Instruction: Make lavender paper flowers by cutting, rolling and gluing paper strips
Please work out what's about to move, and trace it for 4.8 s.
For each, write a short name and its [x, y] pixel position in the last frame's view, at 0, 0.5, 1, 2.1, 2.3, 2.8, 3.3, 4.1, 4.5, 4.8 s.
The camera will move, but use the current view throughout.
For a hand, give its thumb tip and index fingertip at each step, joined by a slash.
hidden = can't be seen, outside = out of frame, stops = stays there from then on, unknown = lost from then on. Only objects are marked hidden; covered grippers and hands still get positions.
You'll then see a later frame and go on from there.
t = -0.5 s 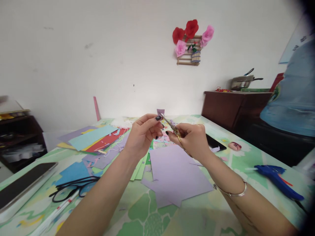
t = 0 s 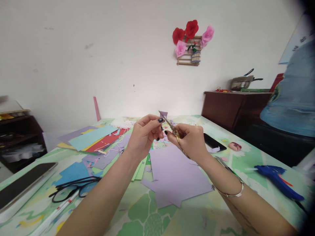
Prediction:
small purple paper piece: [163, 115] [163, 115] [162, 115] [166, 122] stops
right hand: [170, 133]/[181, 140] [170, 132]/[182, 141] [171, 133]/[182, 140] [170, 133]/[180, 139] [171, 132]/[180, 138] [172, 132]/[182, 139] [170, 133]/[178, 138] [171, 132]/[179, 137] [169, 134]/[179, 139] [169, 136]/[173, 140]

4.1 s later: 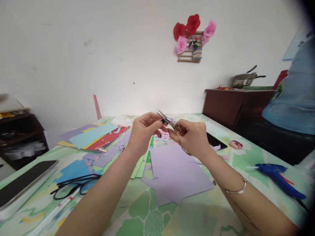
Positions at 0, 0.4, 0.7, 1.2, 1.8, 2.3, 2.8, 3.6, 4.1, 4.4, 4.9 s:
gold-handled scissors: [175, 127] [175, 127] [176, 128] [175, 128] [175, 128] [175, 127] [175, 128] [179, 124] [184, 122] [179, 127] [179, 127]
left hand: [165, 122]/[164, 122] [165, 121]/[165, 120] [165, 120]/[165, 121] [166, 121]/[165, 121] [165, 122]/[165, 121] [163, 122]/[163, 121] [163, 122]/[162, 121] [165, 120]/[164, 119] [171, 123]/[170, 123] stops
right hand: [172, 130]/[180, 135] [170, 132]/[180, 137] [170, 134]/[174, 138] [171, 132]/[181, 137] [173, 132]/[180, 137] [174, 131]/[182, 136] [175, 131]/[184, 136] [174, 127]/[183, 134] [173, 124]/[176, 129] [176, 131]/[183, 134] [177, 130]/[183, 132]

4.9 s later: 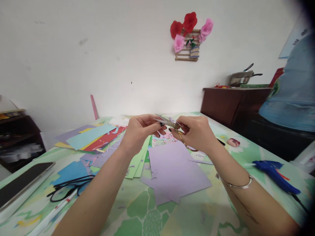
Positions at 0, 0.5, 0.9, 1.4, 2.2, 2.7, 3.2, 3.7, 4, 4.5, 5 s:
gold-handled scissors: [176, 126] [176, 126] [176, 127] [185, 120] [182, 120] [181, 121] [181, 122] stops
small purple paper piece: [163, 122] [163, 123] [163, 123] [164, 122] [168, 125] [169, 127] [169, 129] [168, 131] stops
left hand: [163, 125]/[165, 122] [163, 125]/[166, 122] [163, 126]/[165, 123] [165, 124]/[167, 123] [168, 126]/[170, 126] [169, 127]/[171, 127] [170, 130]/[172, 129] [170, 131]/[172, 132] stops
right hand: [175, 129]/[180, 131] [175, 129]/[181, 131] [175, 130]/[181, 132] [174, 122]/[182, 129] [171, 125]/[174, 130] [172, 125]/[177, 133] [171, 127]/[177, 134] [170, 128]/[177, 135] [170, 127]/[176, 136] [170, 130]/[173, 136] [170, 130]/[174, 137]

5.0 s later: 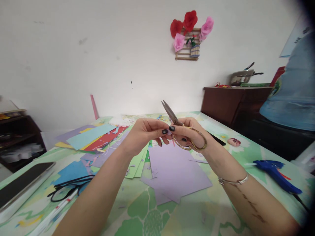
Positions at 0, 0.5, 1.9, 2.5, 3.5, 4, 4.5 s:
gold-handled scissors: [180, 124] [180, 124] [182, 120] [183, 120] [176, 137] [172, 154] [172, 154]
small purple paper piece: [168, 132] [168, 132] [167, 124] [163, 124] [140, 130] hidden hidden
left hand: [169, 131]/[172, 132] [170, 131]/[172, 132] [166, 127]/[172, 125] [167, 127]/[167, 128] [141, 132]/[141, 132] [121, 151]/[122, 148] [123, 153]/[125, 151]
right hand: [170, 130]/[174, 136] [171, 131]/[174, 135] [175, 127]/[174, 128] [175, 125]/[177, 126] [175, 142]/[179, 142] [171, 156]/[173, 153] [174, 155]/[173, 153]

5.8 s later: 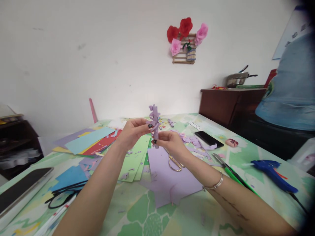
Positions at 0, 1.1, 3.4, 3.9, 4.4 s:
rolled lavender paper flower: [155, 125] [154, 125] [160, 123] [161, 125] [155, 129]
left hand: [153, 125]/[152, 125] [155, 125]/[152, 124] [161, 130]/[157, 124] [159, 132]/[162, 127] [159, 129]/[154, 118]
right hand: [155, 143]/[152, 138] [155, 144]/[152, 140] [270, 176]/[283, 188] [270, 174]/[280, 183] unknown

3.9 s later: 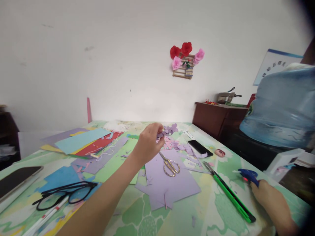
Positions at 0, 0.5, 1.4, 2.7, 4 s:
rolled lavender paper flower: [166, 132] [162, 135] [168, 147] [184, 160] [176, 151]
blue hot glue gun: [251, 177] [244, 176] [222, 174] [214, 157] [218, 187]
left hand: [162, 138]/[165, 133] [164, 135]/[159, 125] [171, 148]/[171, 142] [187, 161]/[186, 155] [182, 159]/[179, 154]

